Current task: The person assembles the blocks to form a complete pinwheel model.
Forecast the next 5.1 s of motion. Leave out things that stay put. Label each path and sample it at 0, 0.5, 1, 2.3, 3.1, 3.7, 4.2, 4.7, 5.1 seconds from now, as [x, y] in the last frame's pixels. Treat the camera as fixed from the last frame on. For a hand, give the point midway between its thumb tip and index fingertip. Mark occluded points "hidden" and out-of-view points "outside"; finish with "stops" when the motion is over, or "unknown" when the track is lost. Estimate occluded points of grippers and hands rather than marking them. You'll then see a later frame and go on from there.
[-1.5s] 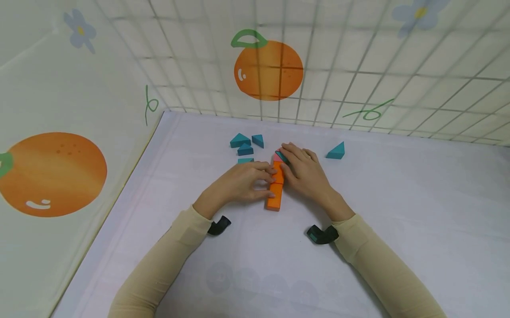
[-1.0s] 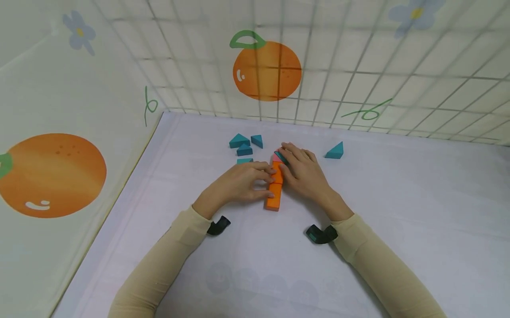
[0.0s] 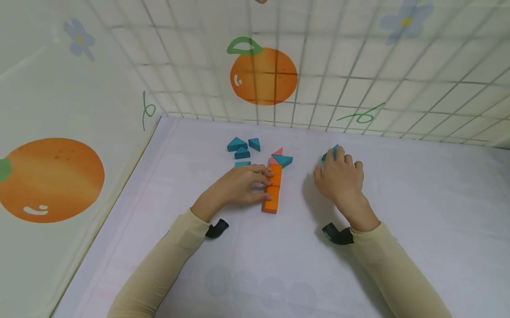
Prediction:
large teal triangle block: [331, 154] [332, 152] [310, 147] [306, 145] [289, 139] [288, 139] [287, 139] [281, 141] [279, 142]
right hand: [324, 158] [319, 159] [306, 159] [303, 152] [284, 149] [282, 148] [281, 150] [276, 153] [274, 155]

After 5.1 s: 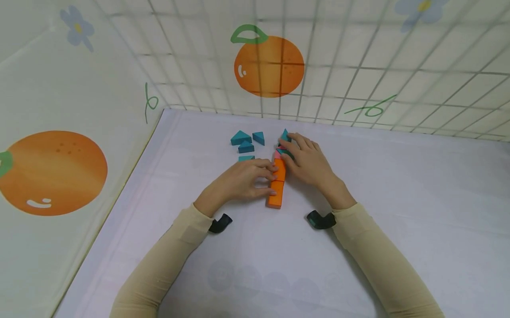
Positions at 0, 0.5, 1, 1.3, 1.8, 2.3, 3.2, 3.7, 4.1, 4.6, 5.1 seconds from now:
right hand: [279, 149] [277, 151] [277, 152] [277, 152] [277, 154] [277, 154] [272, 156] [272, 179] [272, 183] [271, 185] [271, 187]

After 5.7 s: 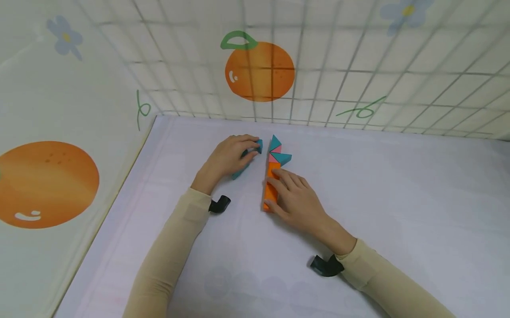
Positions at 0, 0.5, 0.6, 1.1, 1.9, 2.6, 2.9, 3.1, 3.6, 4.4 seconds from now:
left hand: [257, 151] [260, 151] [260, 151] [264, 152] [265, 153] [265, 154] [265, 154] [261, 150] [233, 141] [241, 147]

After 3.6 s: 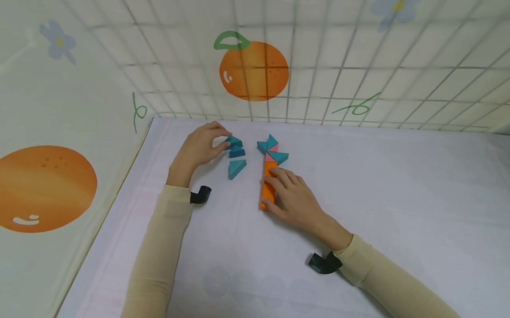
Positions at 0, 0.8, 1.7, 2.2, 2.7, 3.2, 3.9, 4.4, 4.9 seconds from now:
large teal triangle block: [233, 141] [238, 141] [235, 142] [237, 142] [238, 142] [239, 142] [248, 146] [254, 148] [256, 148]
small teal triangle block: [237, 152] [238, 152] [216, 155] [218, 150] stops
left hand: [229, 141] [237, 147] [222, 147] [231, 145] [230, 148] [235, 146] [243, 150] [250, 152] [249, 150]

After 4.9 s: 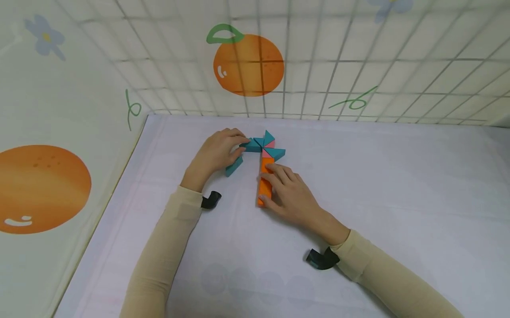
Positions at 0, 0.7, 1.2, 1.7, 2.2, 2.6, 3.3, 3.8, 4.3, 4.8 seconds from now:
left hand: [246, 147] [245, 147] [246, 148] [246, 148] [235, 140] [238, 158] [238, 158] [234, 171] [230, 167] [213, 153]

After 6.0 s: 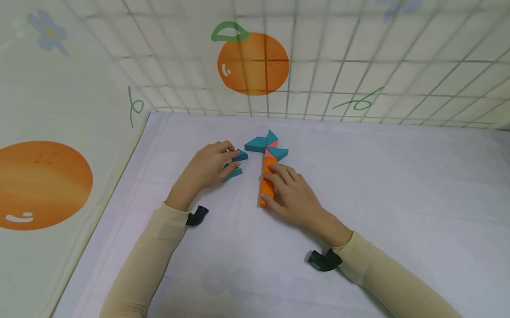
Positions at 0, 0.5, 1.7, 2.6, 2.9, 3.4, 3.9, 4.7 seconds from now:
small teal triangle block: [241, 155] [246, 156] [257, 153] stops
left hand: [238, 161] [243, 160] [252, 164] [256, 164] [256, 164] [256, 164] [256, 164] [233, 165]

